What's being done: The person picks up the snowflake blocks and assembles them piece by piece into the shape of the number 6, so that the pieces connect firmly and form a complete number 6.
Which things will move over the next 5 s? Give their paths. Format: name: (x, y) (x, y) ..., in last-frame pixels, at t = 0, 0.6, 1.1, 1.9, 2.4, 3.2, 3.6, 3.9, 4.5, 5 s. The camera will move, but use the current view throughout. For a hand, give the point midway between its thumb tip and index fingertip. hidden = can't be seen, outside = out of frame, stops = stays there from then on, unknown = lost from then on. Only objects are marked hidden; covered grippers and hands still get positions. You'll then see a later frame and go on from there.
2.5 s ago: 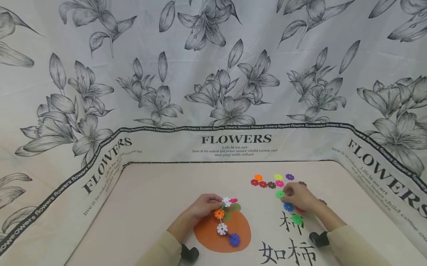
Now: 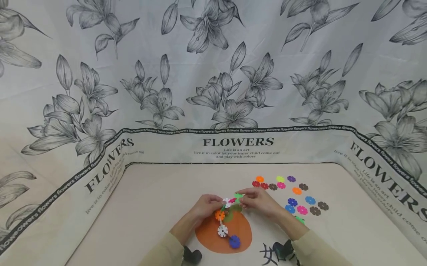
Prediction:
multicolored snowflake block chain: (222, 222) (223, 228) (221, 230) (221, 229) (221, 226) (221, 227) (223, 229) stops
green snowflake block: (238, 198) (231, 201) (229, 203) (228, 203) (228, 200) (231, 202) (231, 204) stops
blue snowflake block: (290, 209) (290, 209) (290, 209) (290, 212) (288, 210) (243, 205) (240, 206) (238, 204) (237, 204) (235, 204)
right hand: (245, 196) (238, 199) (248, 199) (296, 212) (294, 210) (252, 206) (249, 208) (247, 205) (244, 206) (242, 206)

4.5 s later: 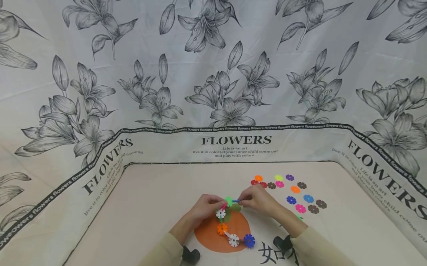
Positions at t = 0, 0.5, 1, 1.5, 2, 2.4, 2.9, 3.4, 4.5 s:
multicolored snowflake block chain: (224, 228) (223, 229) (227, 231) (233, 232) stops
green snowflake block: (300, 219) (300, 219) (300, 219) (298, 219) (295, 219) (297, 224) (297, 221) (273, 204) (237, 200)
right hand: (244, 202) (242, 202) (242, 203) (256, 197) (299, 217) (302, 220) (303, 221) (275, 204) (245, 197)

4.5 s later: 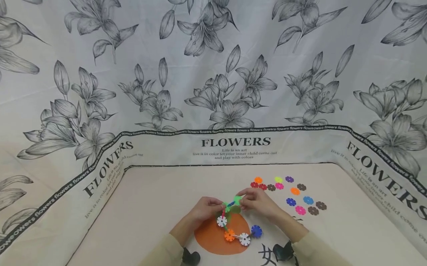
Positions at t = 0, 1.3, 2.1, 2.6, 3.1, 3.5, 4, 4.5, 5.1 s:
green snowflake block: (227, 208) (226, 210) (225, 210) (225, 209) (224, 212) (222, 215) (219, 219) stops
blue snowflake block: (231, 205) (230, 206) (230, 206) (230, 206) (229, 207) (226, 209) (225, 211) stops
green snowflake block: (237, 201) (237, 202) (237, 203) (236, 203) (235, 204) (230, 204) (227, 208) stops
pink snowflake block: (300, 211) (299, 208) (280, 206) (250, 206) (243, 204) (237, 203) (234, 207) stops
right hand: (244, 198) (306, 208) (287, 209) (258, 208) (251, 206) (246, 205) (241, 208) (241, 207) (296, 199)

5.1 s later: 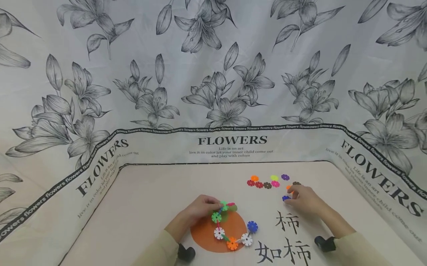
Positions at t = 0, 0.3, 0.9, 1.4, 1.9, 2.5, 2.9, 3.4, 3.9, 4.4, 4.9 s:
green snowflake block: (216, 217) (216, 217) (216, 217) (216, 217) (217, 217) (219, 219) (224, 229) stops
blue snowflake block: (220, 211) (220, 211) (220, 211) (220, 210) (220, 211) (221, 212) (223, 222) stops
green snowflake block: (224, 206) (224, 206) (224, 205) (223, 204) (223, 205) (223, 205) (221, 214) stops
pink snowflake block: (231, 205) (230, 204) (230, 204) (230, 203) (229, 203) (229, 202) (225, 208) (222, 210) stops
dark blue snowflake block: (286, 198) (286, 198) (271, 196) (241, 199) (236, 199) (235, 199) (229, 202) (226, 204) stops
brown snowflake block: (309, 207) (309, 207) (309, 207) (309, 207) (309, 207) (309, 207) (309, 207) (308, 206) (307, 205) (304, 204) (259, 198)
right hand: (292, 197) (293, 199) (276, 198) (247, 198) (242, 200) (240, 198) (235, 200) (270, 191) (312, 205) (309, 208) (266, 201)

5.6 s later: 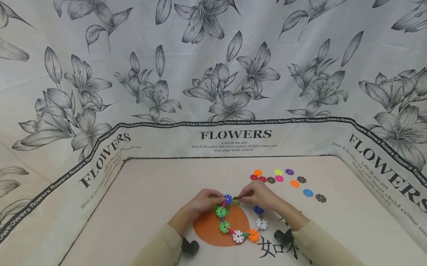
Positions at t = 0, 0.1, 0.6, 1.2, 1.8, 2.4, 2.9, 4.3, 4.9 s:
brown snowflake block: (321, 198) (321, 198) (321, 198) (321, 198) (321, 197) (320, 197) (320, 197) (265, 191) (245, 193)
right hand: (246, 198) (244, 199) (243, 199) (239, 200) (295, 193) (324, 196) (324, 197) (270, 191) (252, 193)

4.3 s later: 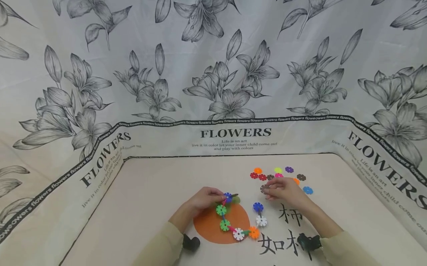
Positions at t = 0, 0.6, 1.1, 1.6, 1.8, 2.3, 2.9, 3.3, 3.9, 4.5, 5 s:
green snowflake block: (225, 225) (225, 225) (226, 225) (224, 226) (226, 227) (231, 235) stops
blue snowflake block: (223, 217) (223, 218) (224, 218) (222, 219) (224, 219) (226, 228) stops
green snowflake block: (222, 210) (222, 210) (221, 210) (220, 210) (221, 212) (221, 221) stops
pink snowflake block: (224, 202) (224, 203) (224, 203) (224, 203) (224, 205) (222, 214) stops
dark blue snowflake block: (228, 198) (228, 198) (227, 198) (227, 198) (228, 199) (223, 206) stops
brown snowflake block: (234, 195) (234, 195) (234, 195) (233, 195) (233, 196) (227, 201) stops
brown snowflake block: (265, 189) (245, 191) (240, 193) (238, 194) (238, 194) (231, 196) stops
light blue snowflake block: (308, 190) (308, 190) (308, 190) (308, 190) (308, 190) (308, 190) (308, 190) (308, 189) (310, 189) (301, 188) (275, 189)
right hand: (270, 189) (252, 191) (247, 192) (246, 194) (245, 192) (240, 196) (272, 184) (311, 184) (317, 188) (307, 193) (281, 191)

